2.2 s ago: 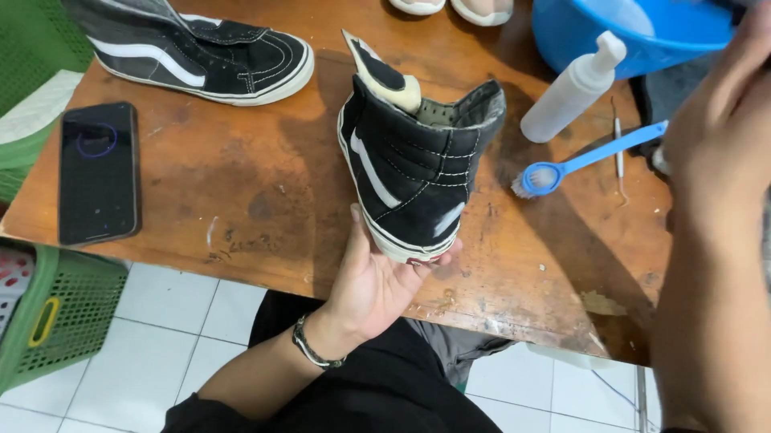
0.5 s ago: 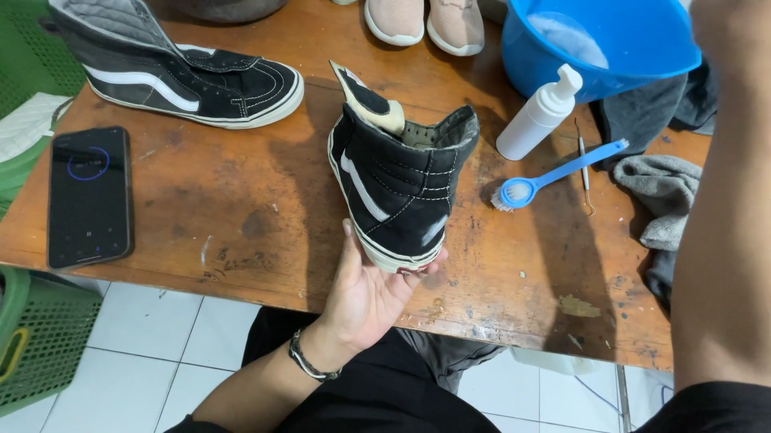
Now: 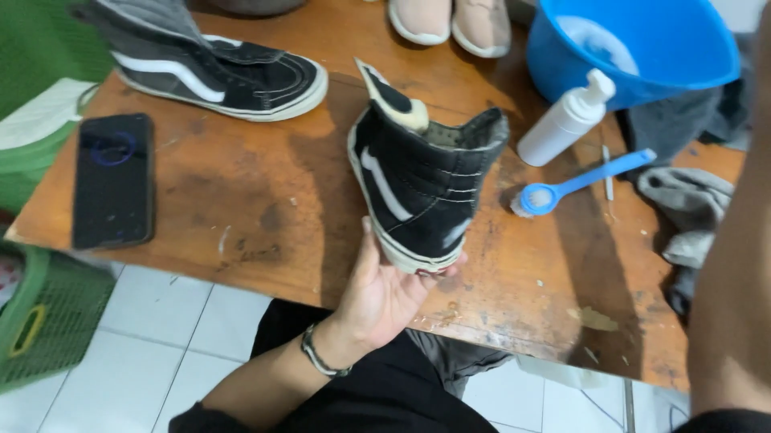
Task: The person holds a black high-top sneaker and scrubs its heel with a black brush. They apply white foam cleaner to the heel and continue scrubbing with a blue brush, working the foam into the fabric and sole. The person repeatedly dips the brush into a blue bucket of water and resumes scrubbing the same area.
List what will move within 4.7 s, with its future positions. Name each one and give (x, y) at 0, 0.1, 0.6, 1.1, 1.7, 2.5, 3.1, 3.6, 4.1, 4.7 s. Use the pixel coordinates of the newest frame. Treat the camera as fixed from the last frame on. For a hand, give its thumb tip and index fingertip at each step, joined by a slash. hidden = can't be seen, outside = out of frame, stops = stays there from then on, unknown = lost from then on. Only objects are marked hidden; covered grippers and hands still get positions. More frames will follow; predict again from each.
black high-top sneaker: (419, 178) (423, 177) (423, 176) (425, 171) (430, 170) (431, 171) (432, 169) (432, 170) (434, 171) (424, 171)
black brush: hidden hidden (683, 97) (532, 236) (505, 251) (519, 247) (506, 254) (517, 252) (551, 222) (565, 193)
left hand: (370, 222)/(441, 214) (372, 217)/(442, 212) (371, 215)/(445, 214) (375, 211)/(435, 202) (382, 213)/(439, 196) (383, 214)/(432, 194) (383, 211)/(434, 192) (384, 214)/(434, 192) (393, 219)/(437, 198) (383, 217)/(433, 197)

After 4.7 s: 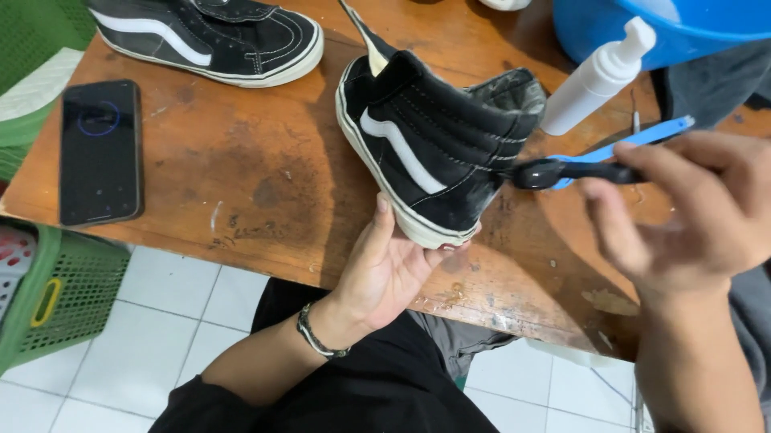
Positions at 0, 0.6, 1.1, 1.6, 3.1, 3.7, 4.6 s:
black high-top sneaker: (431, 144) (429, 145) (435, 148) (432, 147) (440, 154) (416, 144) (416, 144)
black brush: (593, 172) (580, 189) (568, 191) hidden (514, 197) (597, 117) (674, 93)
left hand: (384, 197)/(441, 174) (377, 194)/(447, 183) (381, 202)/(449, 186) (372, 196)/(443, 184) (373, 197)/(438, 182) (351, 191)/(437, 193) (355, 193)/(438, 193)
right hand: (588, 181)/(629, 145) (548, 196)/(575, 172) (522, 202)/(534, 183) (538, 230)/(555, 201) (525, 246)/(542, 196) (604, 142)/(597, 123) (688, 104)/(678, 91)

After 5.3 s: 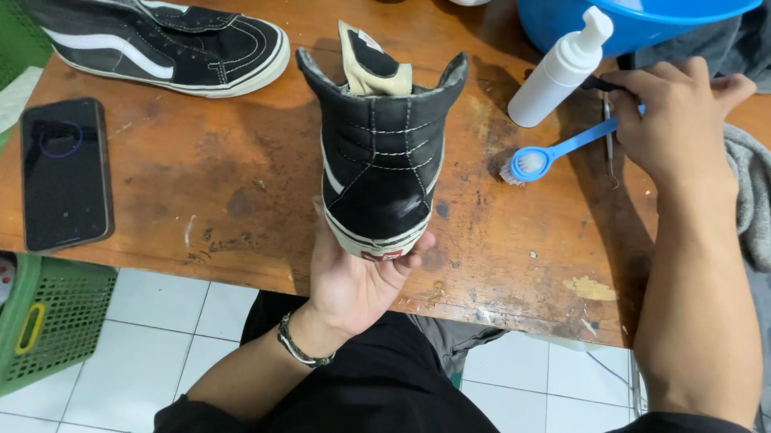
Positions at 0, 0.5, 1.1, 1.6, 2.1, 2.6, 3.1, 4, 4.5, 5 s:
black high-top sneaker: (381, 150) (383, 151) (402, 154) (409, 154) (412, 147) (418, 151) (420, 150) (407, 148) stops
black brush: (602, 84) (585, 87) (571, 91) stops
white foam pump bottle: (555, 75) (555, 75) (555, 75) (555, 75) (605, 117) (509, 217) (511, 215) (592, 68) (552, 80) (552, 85)
left hand: (324, 206)/(406, 202) (326, 205)/(410, 198) (334, 201)/(429, 206) (341, 199)/(434, 202) (347, 199)/(433, 196) (353, 202)/(425, 191) (362, 203)/(426, 195) (343, 200)/(428, 196) stops
right hand: (626, 92)/(610, 81) (612, 92)/(601, 80) (572, 153)/(559, 134) (552, 72)/(670, 2) (612, 134)/(707, 55) (476, 223)/(484, 214) (483, 212)/(487, 202) (570, 85)/(676, 20) (542, 100)/(592, 33) (592, 148)/(571, 128)

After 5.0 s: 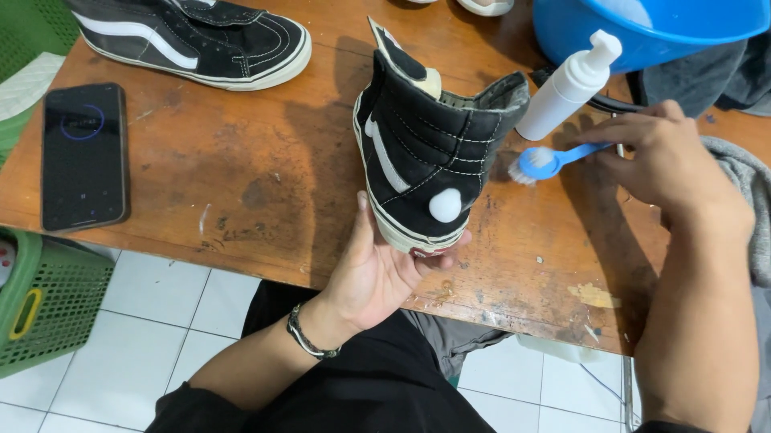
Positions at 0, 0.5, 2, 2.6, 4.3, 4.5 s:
blue brush with white bristles: (581, 152) outside outside outside hidden outside
right hand: (602, 160)/(582, 141) outside outside/(706, 5) (756, 32)/(762, 10) outside outside

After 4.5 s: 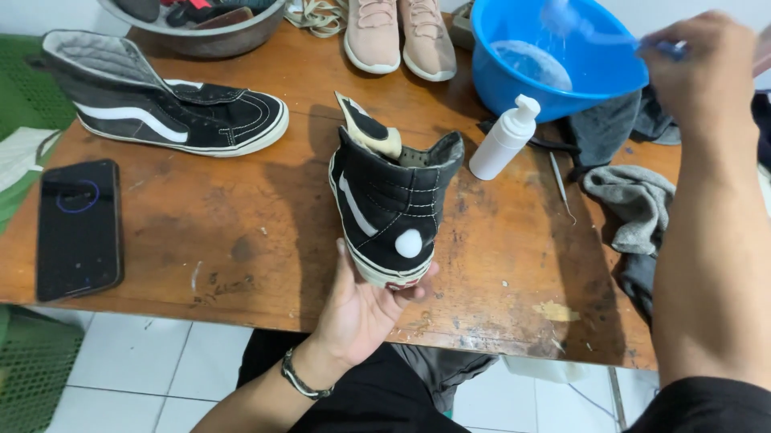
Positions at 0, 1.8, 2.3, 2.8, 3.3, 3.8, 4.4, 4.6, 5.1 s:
black high-top sneaker: (389, 196) (394, 190) (404, 191) (397, 201) (385, 200) (394, 198) stops
blue brush with white bristles: (608, 38) hidden hidden hidden (551, 225) (541, 212) (548, 212) (557, 193) (518, 213)
left hand: (344, 241)/(414, 234) (347, 235)/(417, 228) (353, 235)/(422, 229) (343, 252)/(426, 243) (347, 261)/(399, 216) (362, 258)/(407, 224) stops

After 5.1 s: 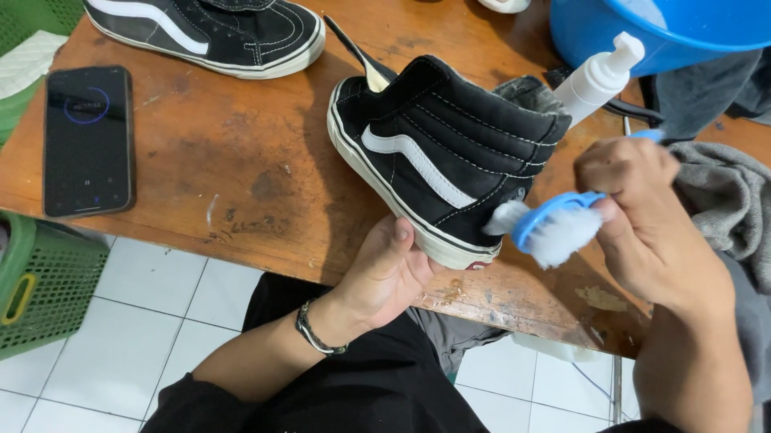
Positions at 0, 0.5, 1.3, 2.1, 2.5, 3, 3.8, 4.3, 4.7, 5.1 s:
black high-top sneaker: (441, 156) (442, 160) (413, 171) (408, 175) (409, 170) (408, 179) (419, 176) (412, 175) (423, 186) (430, 188)
blue brush with white bristles: (593, 198) (589, 211) (599, 189) (617, 188) (596, 209) (625, 193) (642, 197) (643, 183) (613, 206) (618, 183)
left hand: (404, 225)/(451, 191) (412, 233)/(447, 223) (437, 250)/(447, 204) (427, 237)/(436, 187) (427, 234)/(428, 215) (427, 239)/(455, 220) (437, 233)/(454, 180) (434, 232)/(446, 181) (423, 239)/(455, 201) (425, 238)/(458, 200)
right hand: (609, 204)/(587, 202) (587, 220)/(583, 225) (591, 193)/(589, 207) (607, 198)/(599, 203) (592, 201)/(588, 209) (605, 195)/(602, 207) (613, 199)/(612, 207) (612, 177)/(616, 197) (621, 186)/(609, 206) (625, 169)/(611, 196)

